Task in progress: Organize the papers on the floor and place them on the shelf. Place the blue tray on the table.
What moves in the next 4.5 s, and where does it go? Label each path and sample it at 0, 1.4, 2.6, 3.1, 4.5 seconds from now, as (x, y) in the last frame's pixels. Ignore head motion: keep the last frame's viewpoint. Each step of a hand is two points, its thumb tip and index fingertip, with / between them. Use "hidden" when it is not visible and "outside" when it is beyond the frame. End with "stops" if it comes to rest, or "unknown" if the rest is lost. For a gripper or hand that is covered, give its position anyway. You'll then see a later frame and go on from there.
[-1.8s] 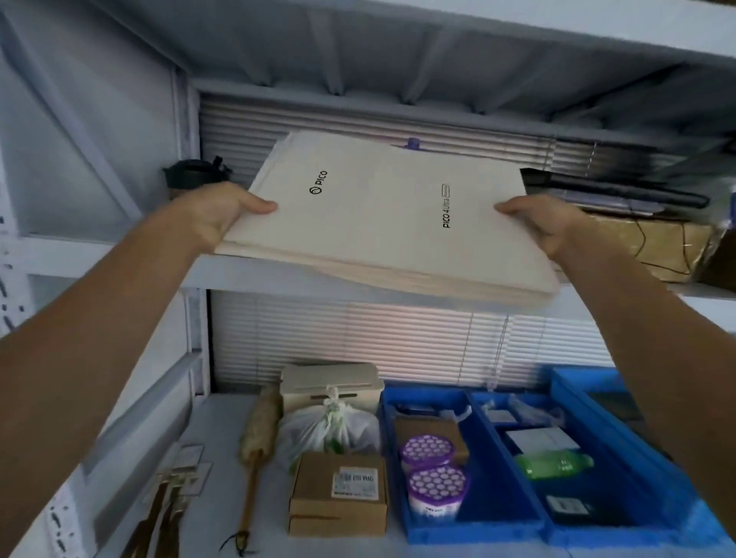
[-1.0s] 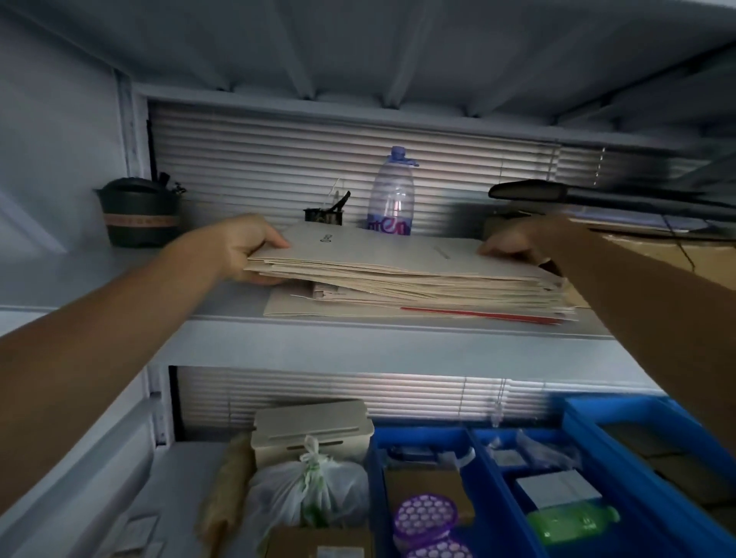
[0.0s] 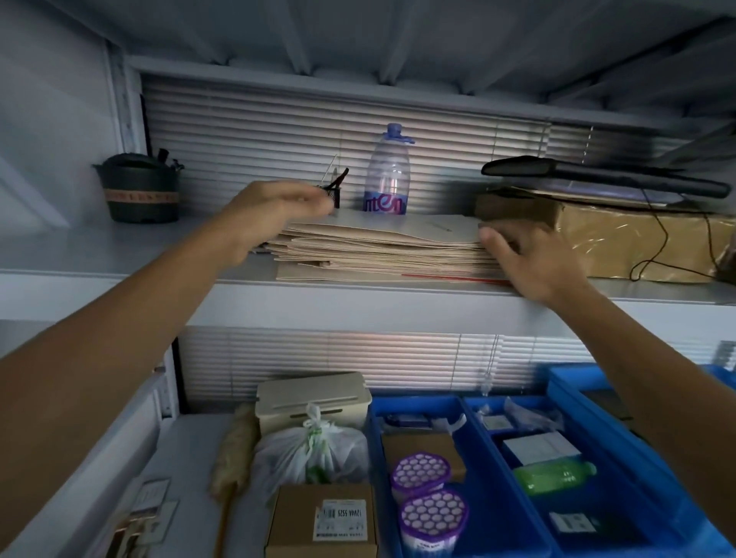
stack of white PICO papers: (379, 242) (396, 250) hidden hidden hidden
blue tray with purple-lidded tubs and a cardboard box: (446, 477) (446, 477) outside outside hidden
left hand: (335, 205)/(335, 196) (400, 447)/(406, 447) (419, 475)/(411, 447) (452, 493)/(452, 485) unknown
right hand: (484, 229)/(481, 232) (520, 449)/(509, 463) outside outside unknown

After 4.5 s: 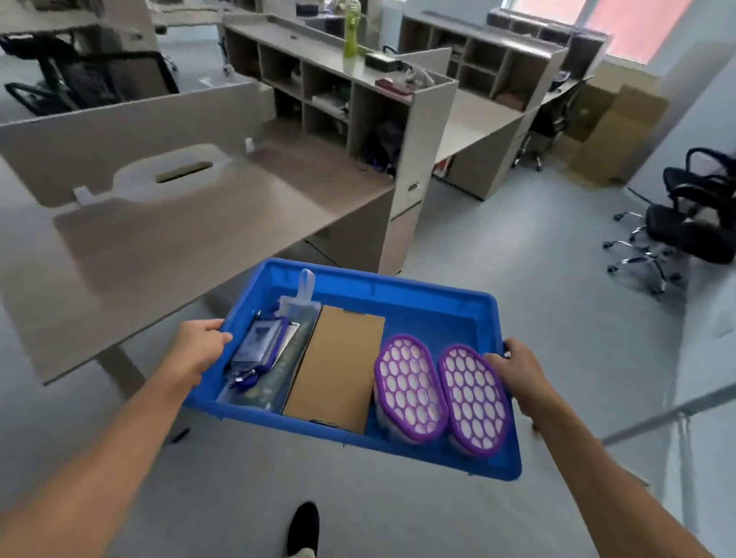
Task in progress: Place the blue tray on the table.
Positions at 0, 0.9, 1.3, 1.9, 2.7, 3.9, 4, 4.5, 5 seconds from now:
blue tray with purple-lidded tubs and a cardboard box: (362, 368) (550, 167) (552, 131) (550, 95) (480, 85) (474, 81) (474, 81) (480, 78) (486, 78)
left hand: (228, 337)/(225, 323) (477, 150)/(474, 148) (494, 120)/(493, 119) (498, 99)/(494, 99) (451, 104)/(446, 107) (455, 106)/(450, 108) (456, 107)/(450, 109) (465, 105)/(459, 107) (517, 142)/(514, 145)
right hand: (476, 352)/(487, 353) (620, 175)/(622, 180) (608, 146)/(606, 152) (584, 99)/(583, 103) (491, 82)/(489, 85) (489, 93)/(488, 96) (489, 93)/(488, 96) (493, 94)/(492, 98) (508, 115)/(510, 114)

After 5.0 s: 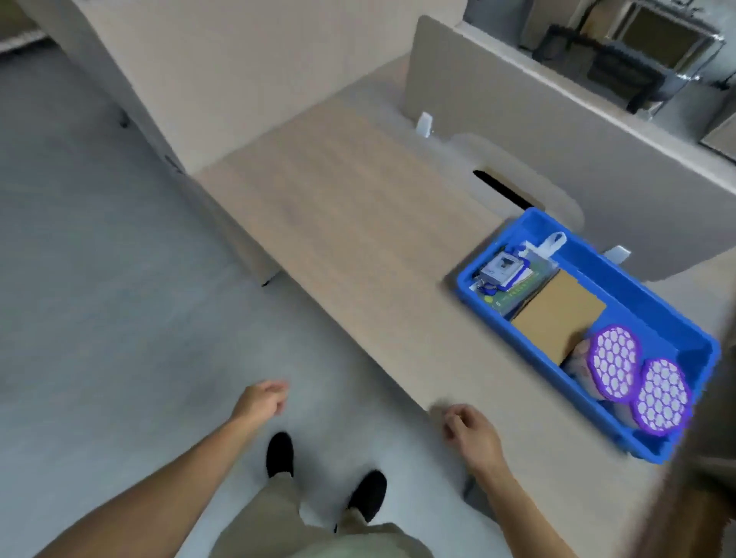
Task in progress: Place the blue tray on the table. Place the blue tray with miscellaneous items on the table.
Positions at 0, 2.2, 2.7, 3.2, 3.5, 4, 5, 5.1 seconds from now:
left hand: (280, 399)/(285, 394) outside outside outside outside outside outside outside

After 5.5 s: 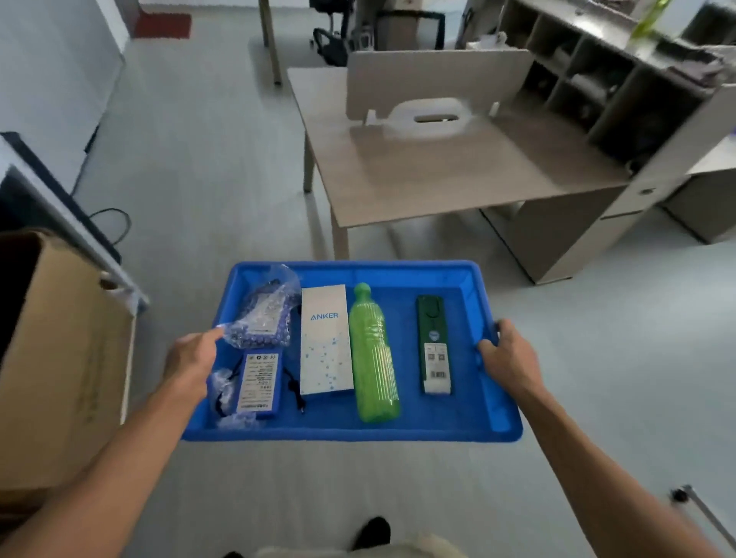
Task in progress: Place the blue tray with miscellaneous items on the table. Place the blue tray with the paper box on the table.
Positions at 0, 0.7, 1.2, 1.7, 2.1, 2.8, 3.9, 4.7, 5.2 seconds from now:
blue tray with green bottle and white Anker box: (357, 351) (640, 284) outside outside outside (707, 131) (682, 121) stops
left hand: (229, 322)/(217, 337) (577, 213)/(562, 222) outside/(717, 196) outside outside (699, 109)/(690, 120) (681, 122)/(671, 121) outside/(731, 159) outside
right hand: (484, 342)/(488, 335) outside outside outside outside outside outside outside outside

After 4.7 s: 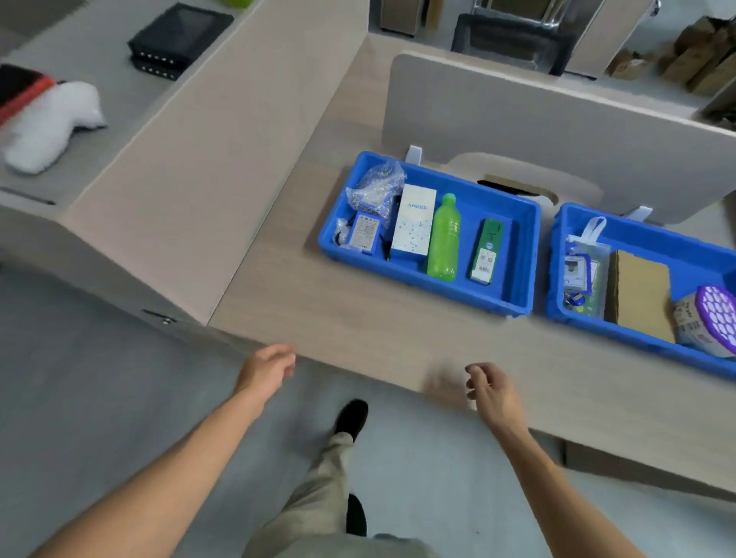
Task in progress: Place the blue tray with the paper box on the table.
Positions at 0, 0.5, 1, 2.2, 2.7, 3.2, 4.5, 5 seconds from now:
left hand: (290, 360)/(296, 352) outside outside outside outside outside outside outside
right hand: (473, 371)/(463, 377) (244, 476)/(245, 485) outside outside unknown

